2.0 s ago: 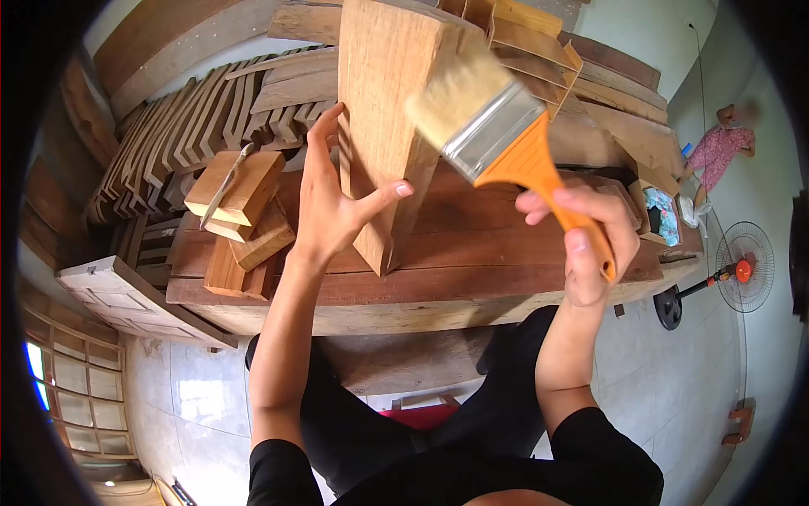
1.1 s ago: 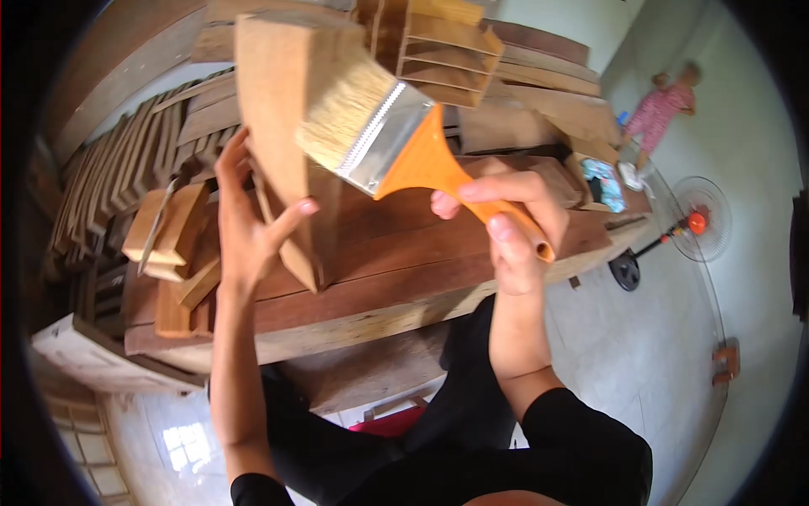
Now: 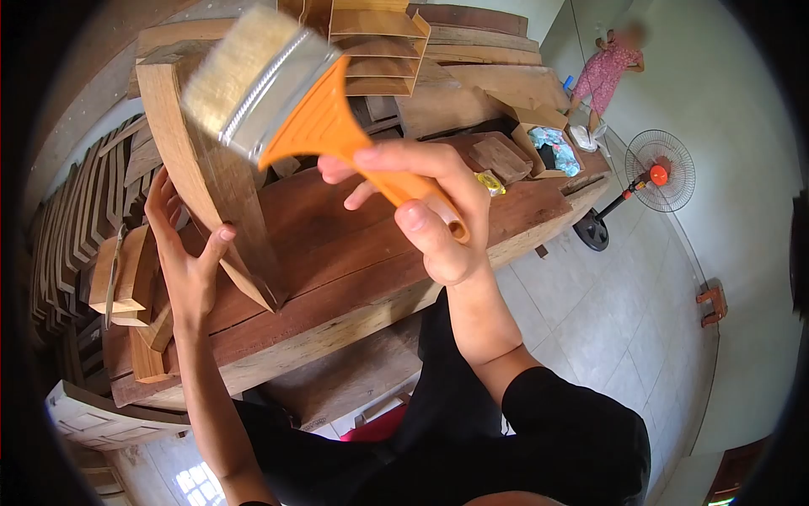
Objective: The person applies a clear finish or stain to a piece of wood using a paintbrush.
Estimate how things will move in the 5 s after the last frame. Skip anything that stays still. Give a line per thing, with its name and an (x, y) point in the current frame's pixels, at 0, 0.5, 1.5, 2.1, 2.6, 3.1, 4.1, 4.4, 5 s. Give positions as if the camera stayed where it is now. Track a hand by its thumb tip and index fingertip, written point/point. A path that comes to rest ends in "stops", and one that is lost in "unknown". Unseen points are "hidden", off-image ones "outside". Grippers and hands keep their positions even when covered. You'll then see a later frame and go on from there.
wide paintbrush with orange handle: (313, 116) (306, 151) (278, 183) (296, 173) (288, 169) (307, 117) (300, 138) (314, 95) (305, 111)
right hand: (414, 205)/(357, 177) (401, 189)/(362, 165) (370, 232)/(334, 205) (393, 207)/(348, 188) (382, 219)/(339, 189) (391, 186)/(351, 138) (404, 190)/(347, 161) (407, 192)/(351, 152) (400, 176)/(343, 152)

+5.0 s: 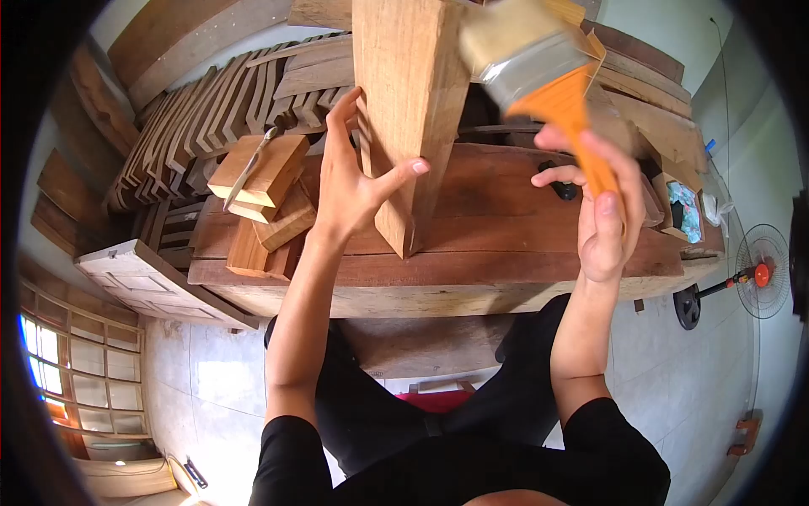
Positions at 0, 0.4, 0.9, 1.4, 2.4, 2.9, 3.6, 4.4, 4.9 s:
wide paintbrush with orange handle: (554, 99) (542, 124) (542, 123) (511, 167) (500, 135) (493, 161) (474, 209) (470, 197) (469, 175)
long light wooden workpiece: (407, 120) (410, 119) (400, 124) (389, 122) (393, 127) (398, 140) (394, 156) (388, 158) (386, 164)
left hand: (429, 168)/(353, 93) (427, 167)/(350, 92) (422, 170)/(340, 100) (415, 167)/(346, 96) (408, 154)/(341, 94) (402, 145)/(340, 92) (396, 145)/(330, 91) (390, 124)/(312, 89) (384, 111)/(312, 83)
right hand: (614, 183)/(572, 145) (634, 193)/(582, 149) (626, 178)/(579, 139) (592, 219)/(554, 169) (568, 184)/(526, 164) (555, 183)/(523, 174) (520, 204)/(494, 199) (509, 213)/(483, 204) (499, 213)/(482, 199)

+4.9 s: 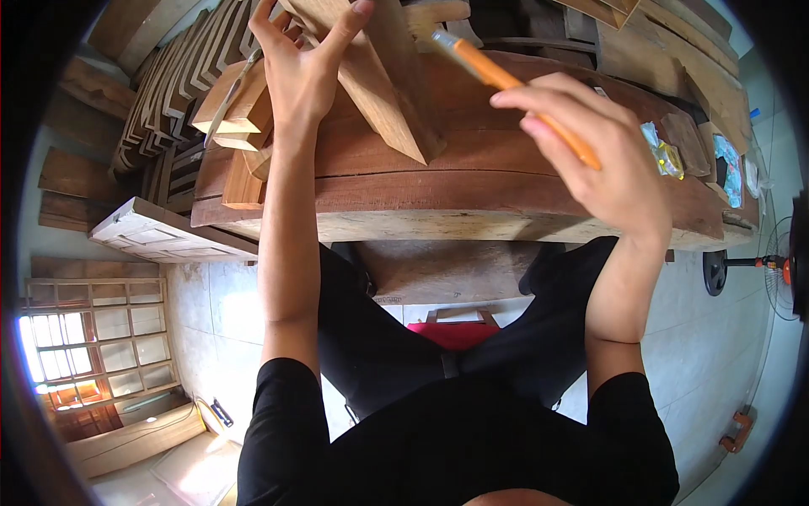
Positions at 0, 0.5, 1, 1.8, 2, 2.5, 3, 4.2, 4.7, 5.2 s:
wide paintbrush with orange handle: (487, 70) (446, 158) (476, 145) (477, 130) (481, 128) (475, 136) (456, 115) (535, 21) outside outside
long light wooden workpiece: (377, 63) (362, 61) (367, 72) (372, 74) (370, 74) (372, 76) (366, 67) (377, 18) (374, 15) outside
left hand: outside outside/(258, 2) outside outside outside/(249, 6) outside/(252, 2) outside (408, 27)/outside (382, 19)/outside (393, 20)/outside
right hand: (530, 123)/(506, 103) (493, 178)/(471, 167) (523, 173)/(511, 170) (514, 146)/(500, 147) (518, 146)/(502, 145) (512, 153)/(500, 153) (489, 156)/(479, 147) (578, 88)/(562, 75) (594, 76)/(569, 56) (663, 83)/(614, 40)

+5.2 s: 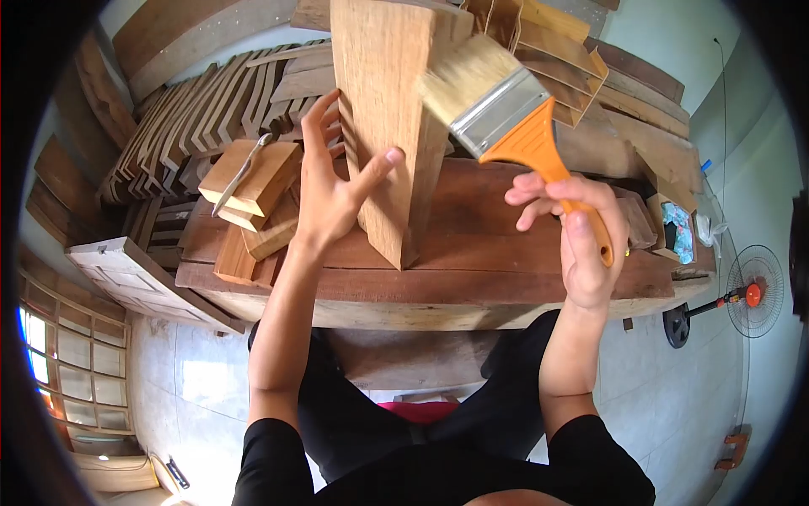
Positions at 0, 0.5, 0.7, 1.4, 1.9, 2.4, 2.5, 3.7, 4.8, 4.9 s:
wide paintbrush with orange handle: (525, 138) (571, 113) (571, 115) (567, 122) (548, 125) stops
long light wooden workpiece: (392, 120) (415, 117) (419, 118) (432, 138) stops
left hand: (400, 153)/(332, 95) (424, 175)/(350, 96) (417, 166)/(349, 96) (409, 163)/(397, 137) (411, 164)/(397, 138) (411, 163)/(397, 139) stops
right hand: (581, 210)/(551, 184) (613, 227)/(593, 153) (608, 212)/(593, 152) (583, 213)/(581, 163) (551, 220)/(560, 173) (555, 227)/(558, 176) (555, 227)/(559, 176) (552, 215)/(553, 170) (560, 210)/(563, 161) (554, 207)/(560, 162)

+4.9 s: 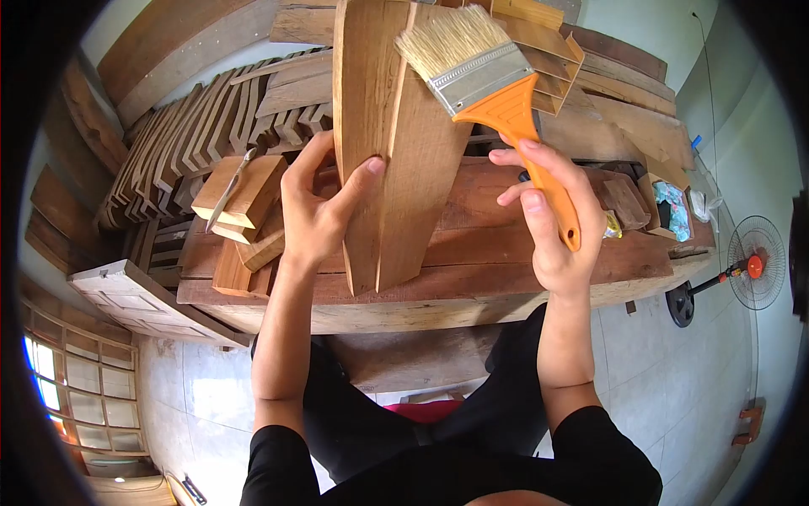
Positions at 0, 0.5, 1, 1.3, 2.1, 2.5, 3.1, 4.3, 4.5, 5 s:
wide paintbrush with orange handle: (499, 106) (513, 111) (513, 100) (491, 115) (463, 136) (454, 153) (450, 164) (449, 172) stops
long light wooden workpiece: (394, 137) (389, 136) (406, 138) (398, 138) (385, 140) (379, 140) (375, 142) stops
left hand: (375, 160)/(363, 140) (370, 154)/(355, 136) (387, 165)/(371, 143) (380, 160)/(362, 137) (369, 151)/(352, 130) (365, 149)/(348, 127) (360, 150)/(346, 127) stops
right hand: (519, 191)/(520, 145) (555, 191)/(546, 138) (546, 198)/(545, 125) (525, 193)/(524, 139) (514, 194)/(494, 153) (506, 201)/(486, 165) (502, 203)/(480, 172) (498, 206)/(479, 179) (500, 204)/(478, 178) (500, 209)/(484, 184)

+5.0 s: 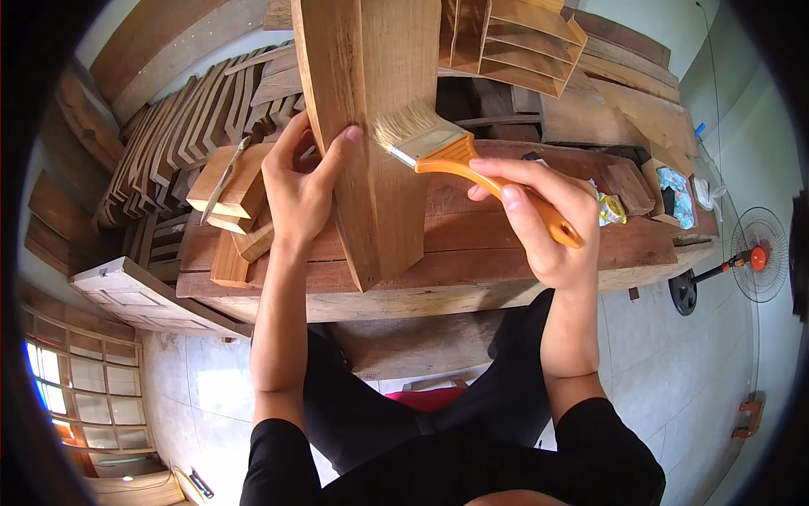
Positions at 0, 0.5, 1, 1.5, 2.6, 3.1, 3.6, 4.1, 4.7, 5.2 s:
wide paintbrush with orange handle: (450, 157) (450, 161) (450, 163) (448, 199) (564, 76) (541, 79) (491, 111) (461, 123) (463, 112) (490, 100)
long light wooden workpiece: (368, 129) (368, 130) (368, 130) (370, 131) (411, 124) (407, 123) (401, 126) (390, 126) (391, 132) (405, 128)
left hand: (350, 130)/(335, 108) (352, 128)/(334, 107) (352, 128)/(336, 107) (351, 130)/(334, 107) (389, 155)/(373, 130) (386, 152)/(371, 130) (381, 146)/(365, 122) (372, 139)/(356, 117) (373, 139)/(356, 117) (390, 151)/(375, 128)
right hand: (502, 192)/(484, 166) (501, 192)/(483, 170) (500, 194)/(482, 172) (490, 212)/(475, 196) (583, 161)/(584, 103) (576, 159)/(579, 101) (566, 172)/(546, 111) (509, 190)/(497, 139) (522, 170)/(510, 115) (538, 186)/(535, 119)

